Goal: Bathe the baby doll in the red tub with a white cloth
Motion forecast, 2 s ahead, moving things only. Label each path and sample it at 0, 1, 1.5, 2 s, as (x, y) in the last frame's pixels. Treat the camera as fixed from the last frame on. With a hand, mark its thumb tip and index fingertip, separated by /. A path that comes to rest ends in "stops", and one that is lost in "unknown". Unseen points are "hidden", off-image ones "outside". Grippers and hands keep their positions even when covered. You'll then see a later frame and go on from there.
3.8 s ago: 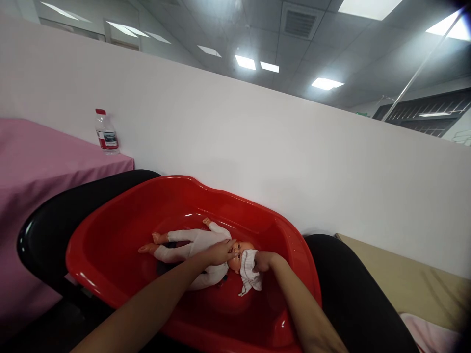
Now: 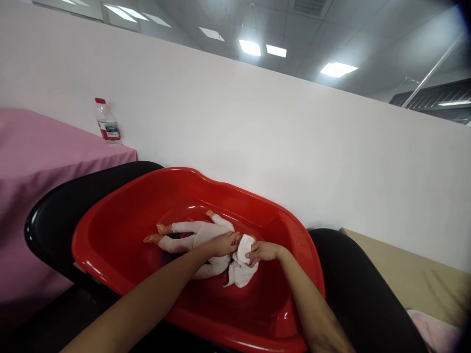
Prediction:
right hand: (239, 260)/(248, 262) (241, 250)/(247, 255) (239, 255)/(246, 259) (239, 254)/(246, 259)

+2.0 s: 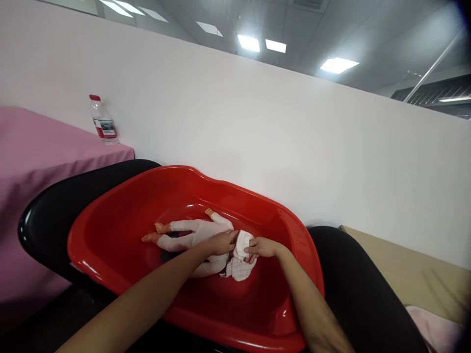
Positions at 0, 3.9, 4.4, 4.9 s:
white cloth: (242, 257) (251, 242) stops
right hand: (238, 252)/(245, 257) (255, 238)/(256, 247) stops

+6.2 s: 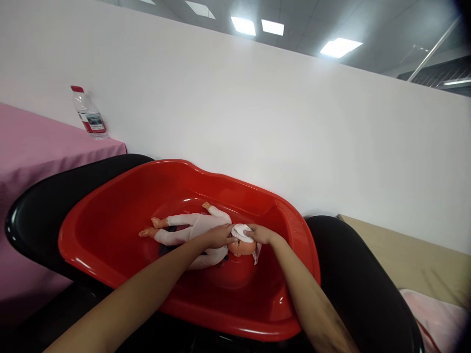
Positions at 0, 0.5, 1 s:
white cloth: (244, 233) (251, 244) (247, 259)
right hand: (240, 233)/(239, 230) (246, 230)/(251, 237) (241, 255)/(249, 253)

